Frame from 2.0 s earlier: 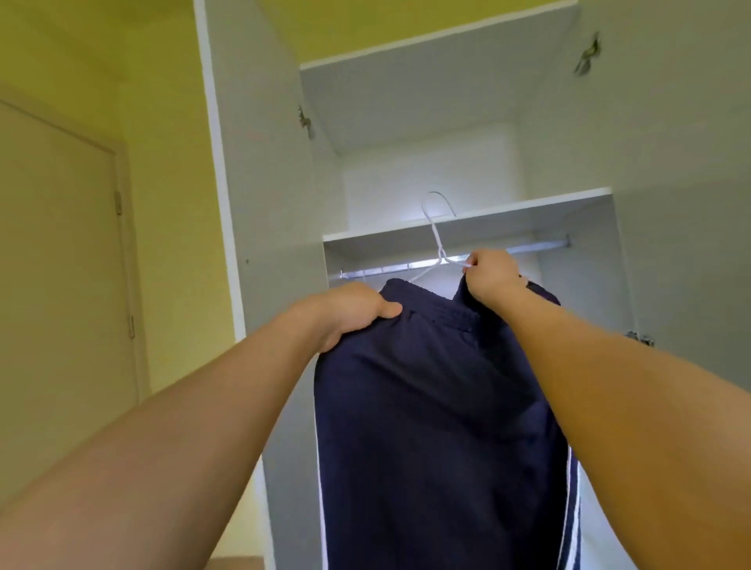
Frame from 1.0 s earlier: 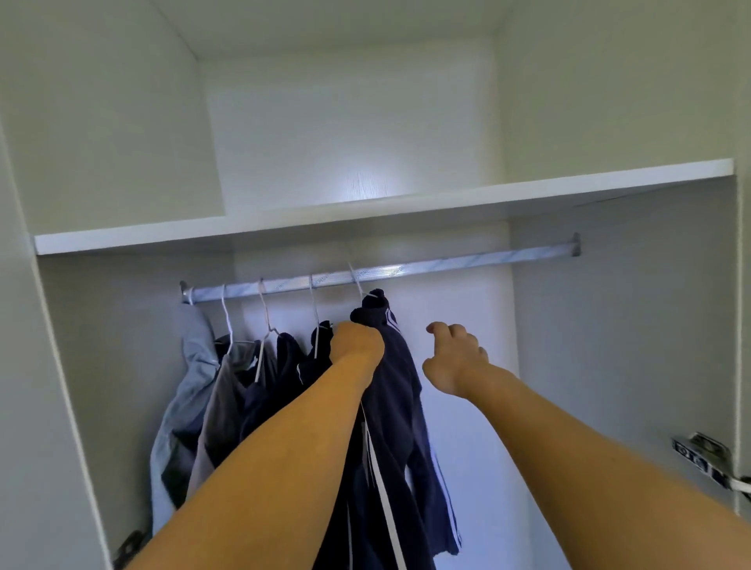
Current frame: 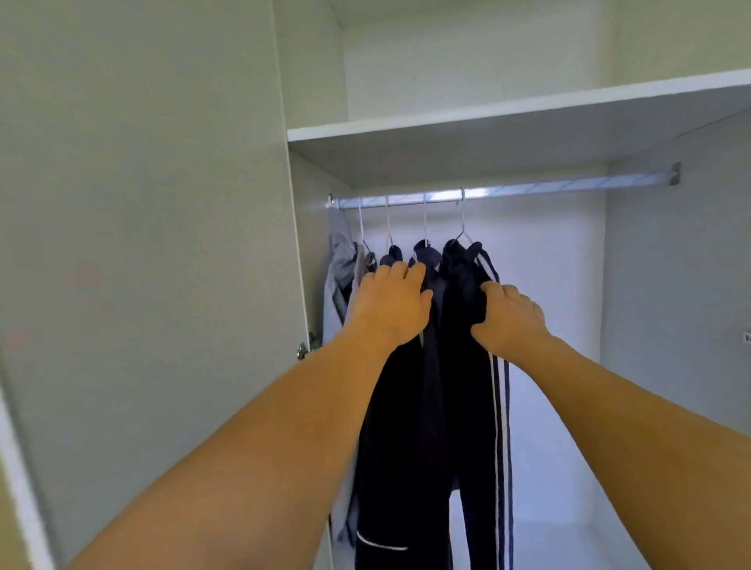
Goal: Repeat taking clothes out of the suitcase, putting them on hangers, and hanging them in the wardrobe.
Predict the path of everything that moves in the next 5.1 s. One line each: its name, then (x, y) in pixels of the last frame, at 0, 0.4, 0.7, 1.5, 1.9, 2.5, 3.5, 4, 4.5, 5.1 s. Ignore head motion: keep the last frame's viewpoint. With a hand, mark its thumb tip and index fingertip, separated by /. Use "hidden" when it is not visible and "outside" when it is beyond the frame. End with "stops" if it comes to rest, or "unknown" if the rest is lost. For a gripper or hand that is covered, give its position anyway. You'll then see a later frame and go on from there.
left hand: (427, 286)/(417, 262) (258, 248)/(248, 181) unknown
right hand: (474, 326)/(485, 285) (350, 319)/(357, 230) outside outside outside outside outside outside outside unknown

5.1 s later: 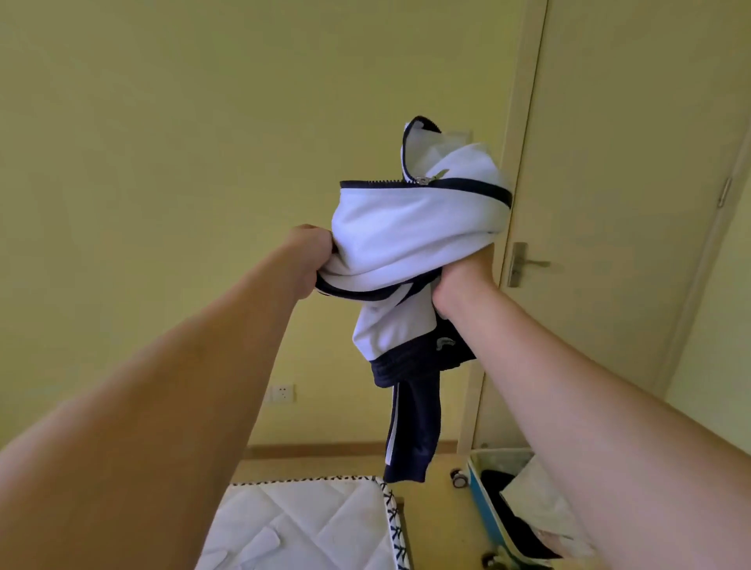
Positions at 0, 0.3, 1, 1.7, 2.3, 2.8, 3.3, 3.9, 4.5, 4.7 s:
white and navy zip jacket: (413, 264) (301, 411) outside outside outside outside outside outside (278, 550) (287, 548)
white hanger with small hooks: hidden hidden (136, 546) (136, 546) (150, 542) (166, 476) (152, 491) (170, 467) (202, 423) (226, 438)
left hand: (326, 246)/(338, 246) (240, 354)/(240, 355) (138, 566)/outside outside (181, 542)/(159, 524) (208, 436)/(193, 450) (193, 471)/(189, 481) (204, 444)/(206, 442) (238, 388)/(228, 410) (261, 397)/(247, 413)
right hand: (452, 203)/(436, 208) (331, 374)/(330, 375) outside/(274, 543) outside outside (274, 518)/(282, 522) (331, 546)/(330, 556) (291, 508)/(295, 512) (300, 433)/(308, 427) (315, 427)/(316, 413)

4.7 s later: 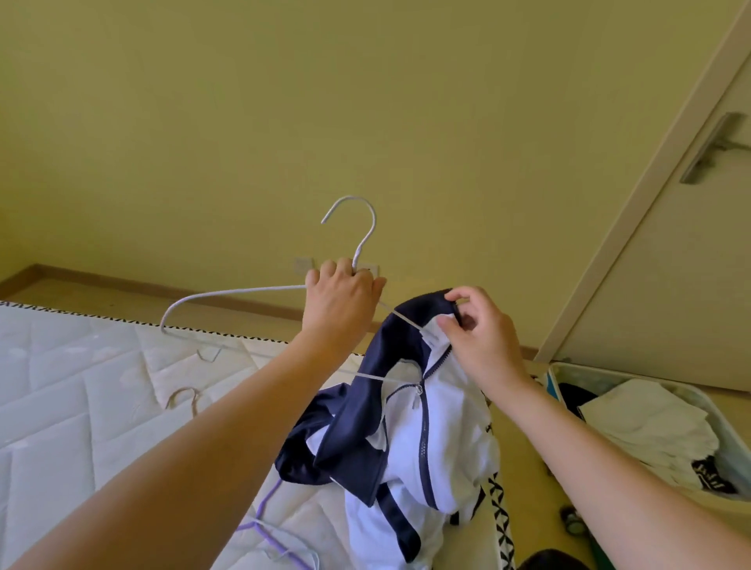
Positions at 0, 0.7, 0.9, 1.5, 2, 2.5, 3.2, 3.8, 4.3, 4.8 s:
white and navy zip jacket: (405, 435) (444, 428) (451, 422) (448, 413) (463, 430) (459, 438) (470, 422) (486, 428) (513, 428) (689, 400)
white hanger with small hooks: (340, 311) (413, 312) (469, 270) (522, 295) (561, 311) (548, 339) (562, 324) (577, 328) (604, 330) outside
left hand: (377, 273)/(358, 289) (425, 298)/(445, 290) (405, 318)/(402, 294) (369, 295)/(374, 299) (377, 304)/(388, 305) (375, 274)/(378, 284) (414, 241)/(409, 273) (416, 329)/(416, 340) (484, 288)/(506, 284) outside
right hand: (440, 318)/(445, 304) (471, 313)/(465, 318) (507, 293)/(494, 301) (552, 311)/(569, 349) (591, 338)/(590, 365) (563, 357)/(568, 364) (551, 307)/(562, 330) (566, 314)/(582, 341) (582, 306)/(581, 339) outside

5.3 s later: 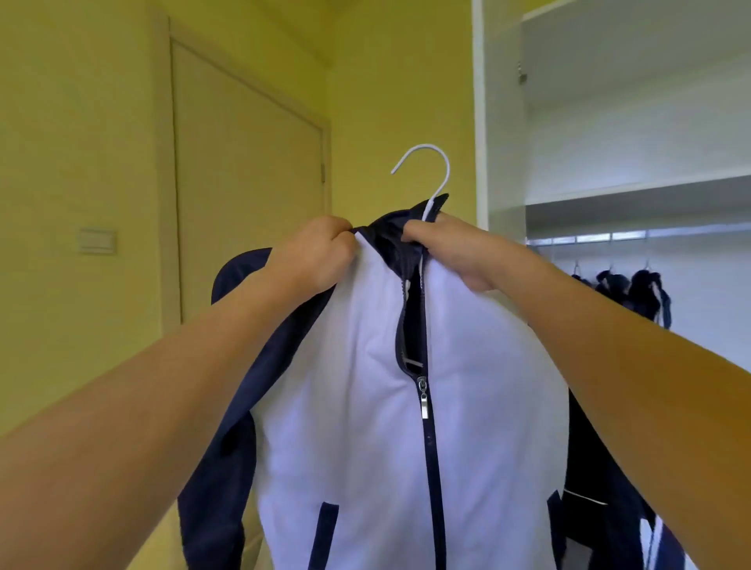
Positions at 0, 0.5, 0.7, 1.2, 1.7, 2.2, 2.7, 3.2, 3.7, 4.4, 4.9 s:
white and navy zip jacket: (393, 411) (750, 415) outside outside (743, 316) (712, 337) (703, 321) (709, 343) (722, 334) (702, 329) hidden
white hanger with small hooks: (427, 212) outside outside outside (748, 203) (710, 230) (686, 223) (710, 231) (710, 231) hidden hidden
left hand: (341, 238)/(335, 255) (693, 225)/(709, 222) (724, 260)/(726, 242) (714, 357)/(718, 346) (745, 276)/(749, 288) (715, 290)/(723, 297) (687, 274)/(699, 275) (701, 288)/(703, 290) (726, 294)/(720, 306) (619, 401)/(620, 424) (507, 478)/(509, 508)
right hand: (402, 237)/(404, 242) outside outside outside (726, 230)/(726, 232) (697, 254)/(690, 259) (687, 243)/(682, 247) (748, 263)/outside outside (668, 419)/(661, 421) (550, 491)/(552, 496)

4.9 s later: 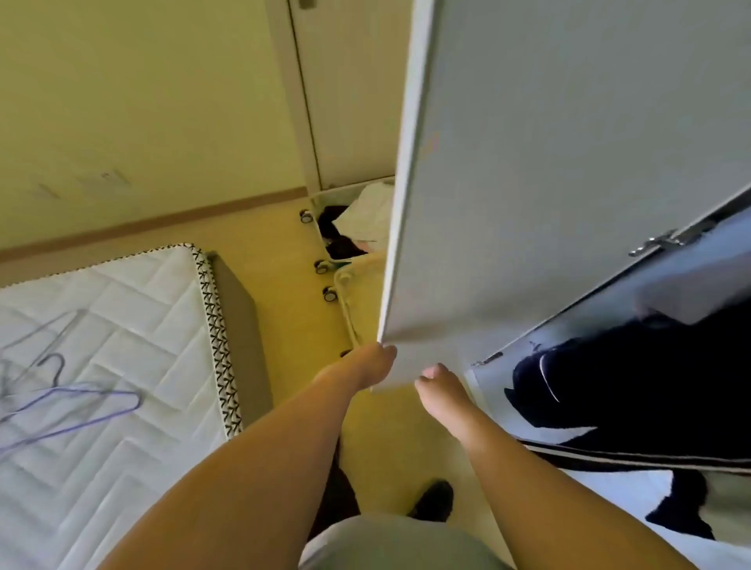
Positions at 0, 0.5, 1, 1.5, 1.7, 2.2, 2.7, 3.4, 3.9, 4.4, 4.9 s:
white printed T-shirt: (368, 217) (368, 217) (368, 217) (368, 217) (368, 217) (368, 217) (368, 217) (375, 215) (349, 205) (266, 147) (28, 217)
left hand: (390, 347)/(383, 357) (253, 299)/(261, 293) (250, 211)/(253, 220) (295, 237)/(294, 242) (295, 246)/(298, 250) (316, 208)/(316, 211) (360, 220)/(359, 218) (361, 226)/(363, 227) (333, 180)/(335, 182) (208, 108)/(230, 105) outside
right hand: (422, 381)/(419, 384) (294, 308)/(301, 301) (287, 227)/(298, 226) (320, 249)/(327, 248) (315, 264)/(323, 262) (340, 234)/(348, 230) (377, 229)/(384, 224) (384, 249)/(392, 242) (357, 214)/(367, 216) (288, 114)/(274, 122) (16, 146)/outside

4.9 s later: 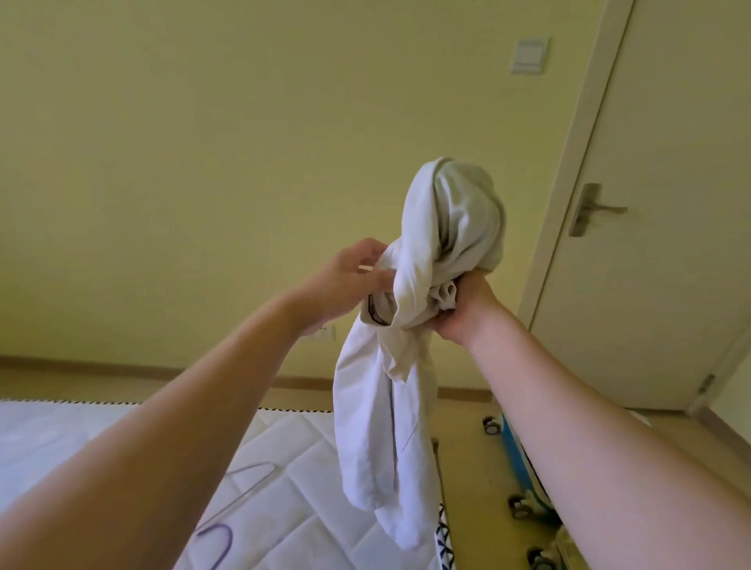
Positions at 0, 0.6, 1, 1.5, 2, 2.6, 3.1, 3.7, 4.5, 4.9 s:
white printed T-shirt: (411, 329) (289, 525) (281, 530) (285, 530) (290, 527) (300, 528) (324, 516) (331, 499) (424, 513) (460, 519)
pink wire hanger: (241, 488) (241, 488) (241, 488) (241, 488) (127, 523) (158, 489) (250, 379) (309, 357) (429, 379) (484, 391)
left hand: (402, 277)/(401, 267) (274, 407)/(278, 419) outside outside (149, 518)/(110, 519) (167, 457)/(166, 492) (255, 350)/(234, 377) (324, 340)/(295, 356) (379, 469)/(365, 464) (441, 469)/(405, 459)
right hand: (448, 255)/(416, 256) (289, 455)/(303, 451) (291, 513)/(305, 525) (305, 545)/(294, 550) (315, 498)/(315, 495) (328, 483)/(337, 486) (388, 414)/(380, 427) (395, 382)/(403, 403) (455, 358)/(476, 408) (526, 389)/(537, 406)

